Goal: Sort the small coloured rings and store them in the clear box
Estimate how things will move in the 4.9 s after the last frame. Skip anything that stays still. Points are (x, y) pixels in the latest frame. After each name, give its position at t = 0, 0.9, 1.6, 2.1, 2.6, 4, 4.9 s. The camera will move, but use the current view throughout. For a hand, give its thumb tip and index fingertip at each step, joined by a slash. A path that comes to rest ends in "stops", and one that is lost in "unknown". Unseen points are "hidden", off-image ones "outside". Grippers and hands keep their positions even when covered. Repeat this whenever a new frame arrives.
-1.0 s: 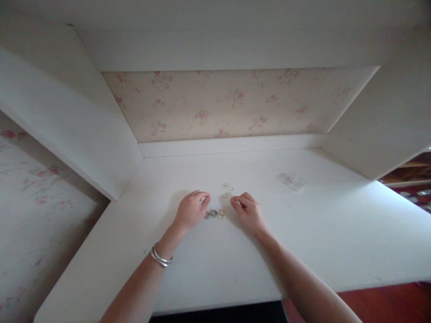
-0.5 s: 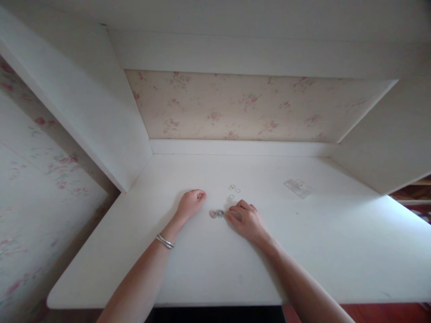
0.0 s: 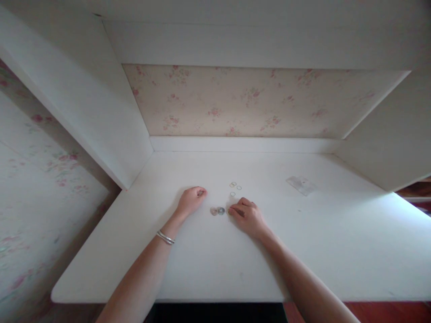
small yellow ring: (232, 185) (232, 186) (228, 211) stops
small green ring: (233, 194) (233, 194) (233, 194) (233, 194) (233, 194) (236, 208) (237, 210)
right hand: (232, 209)/(229, 212) (233, 186)/(232, 190) (233, 211)/(229, 214) (230, 215)/(229, 216) (230, 211)/(229, 210) (242, 208)/(239, 210) (245, 196)/(242, 192)

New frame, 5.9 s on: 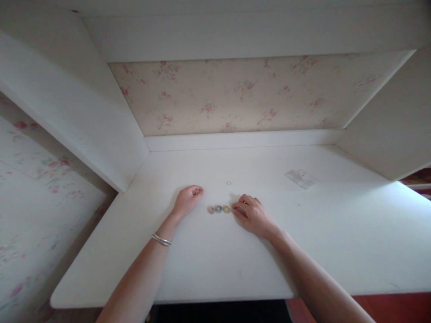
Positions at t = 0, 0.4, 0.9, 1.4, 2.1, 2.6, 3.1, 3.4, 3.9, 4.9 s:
clear plastic compartment box: (300, 179) (300, 179) (300, 179) (300, 179) (300, 179) (299, 177) (281, 176) (213, 193) (212, 199) (211, 197)
clear plastic lid: (300, 178) (300, 178) (300, 178) (300, 178) (300, 178) (299, 175) (281, 174) (213, 191) (212, 197) (212, 196)
small green ring: (229, 182) (229, 182) (229, 183) (234, 207) stops
left hand: (203, 191)/(204, 191) (212, 189)/(213, 190) (231, 184)/(231, 186) (235, 205)/(235, 207) (223, 193)/(222, 196) (213, 197)/(213, 201) (211, 198)/(211, 198) (208, 202)/(208, 186) (214, 206)/(212, 188) (214, 203)/(214, 187)
right hand: (235, 209)/(233, 209) (244, 199)/(240, 200) (249, 194)/(246, 196) (248, 195)/(245, 197) (251, 194)/(247, 196) (286, 175)/(294, 167) (272, 175)/(278, 170) (214, 199)/(214, 184) (217, 204)/(213, 191) (219, 201)/(213, 192)

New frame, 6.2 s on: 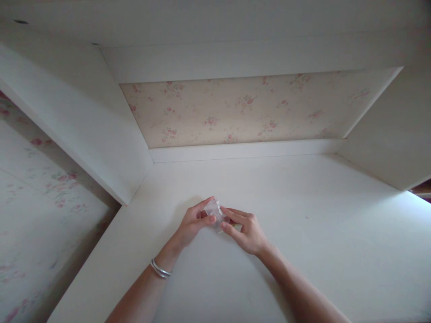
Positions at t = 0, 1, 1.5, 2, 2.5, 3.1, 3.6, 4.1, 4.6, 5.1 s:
clear plastic compartment box: (215, 213) (209, 205) (215, 206) (219, 206) stops
clear plastic lid: (217, 212) (251, 195) (268, 200) (271, 200) stops
left hand: (214, 218)/(215, 200) (213, 210)/(204, 192) (215, 213)/(211, 198) (212, 209)/(214, 203) (215, 210)/(219, 204) (205, 208)/(208, 207) (215, 228)/(218, 226) (215, 229)/(216, 230) (214, 221)/(217, 224) (216, 204)/(218, 205)
right hand: (225, 224)/(219, 211) (265, 194)/(260, 197) (281, 199)/(277, 201) (279, 195)/(278, 193) (220, 227)/(217, 227) (219, 227)/(217, 228) (224, 211)/(221, 210) (222, 199)/(221, 201) (235, 207)/(232, 209) (219, 228)/(217, 228)

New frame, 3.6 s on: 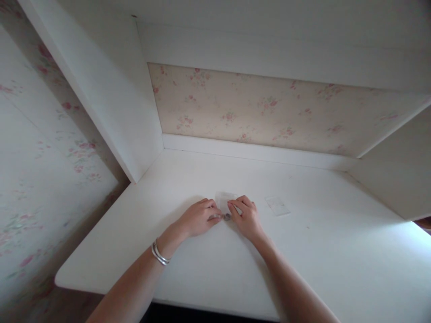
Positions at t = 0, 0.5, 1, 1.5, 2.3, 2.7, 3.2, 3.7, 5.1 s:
small pink rings: (220, 216) (220, 216) (220, 216) (220, 216) (220, 216) (220, 216) (228, 199) (223, 198) (223, 198)
left hand: (220, 219)/(223, 217) (220, 220)/(220, 221) (221, 212)/(222, 215) (224, 197)/(225, 198) (214, 203)/(215, 205) (217, 210)/(220, 213) (220, 218)/(223, 219) (220, 217)/(221, 219) (220, 207)/(223, 209)
right hand: (231, 205)/(228, 204) (230, 193)/(228, 195) (243, 202)/(238, 205) (224, 219)/(221, 219) (224, 218)/(222, 220) (228, 213)/(224, 213) (231, 199)/(228, 199) (235, 196)/(232, 197) (227, 216)/(223, 218)

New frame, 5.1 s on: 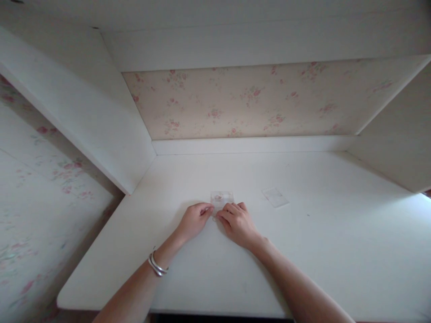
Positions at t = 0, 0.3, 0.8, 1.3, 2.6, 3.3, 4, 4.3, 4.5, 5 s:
left hand: (213, 208)/(216, 209) (215, 220)/(217, 222) (213, 221)/(216, 225) (213, 209)/(214, 211) (216, 211)/(218, 214) (221, 220)/(224, 219) (220, 215)/(224, 216) (218, 205)/(222, 204) (217, 205)/(221, 202) (210, 212)/(218, 211)
right hand: (220, 216)/(218, 219) (226, 203)/(223, 203) (226, 196)/(224, 196) (230, 213)/(227, 215) (227, 218)/(223, 218) (226, 204)/(223, 202) (233, 207)/(229, 206) (230, 213)/(227, 214) (228, 216)/(226, 217) (226, 219)/(224, 221)

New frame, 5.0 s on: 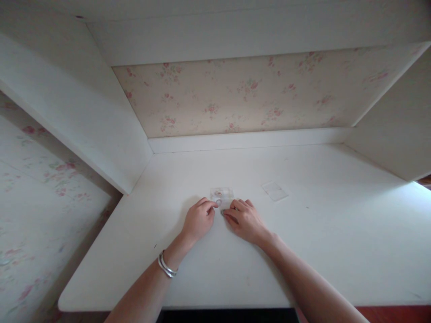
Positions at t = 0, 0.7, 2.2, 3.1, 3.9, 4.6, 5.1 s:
small blue rings: (223, 213) (223, 211) (223, 213) (220, 202) stops
left hand: (211, 208)/(218, 207) (222, 218)/(227, 215) (218, 205)/(219, 207) (220, 214)/(223, 215) (220, 213)/(222, 215) (217, 203)/(218, 205) (221, 210)/(223, 212)
right hand: (227, 215)/(225, 217) (227, 201)/(224, 200) (228, 212)/(226, 213) (229, 204)/(227, 205) (237, 200)/(234, 201) (234, 216)/(233, 217) (234, 207)/(231, 209)

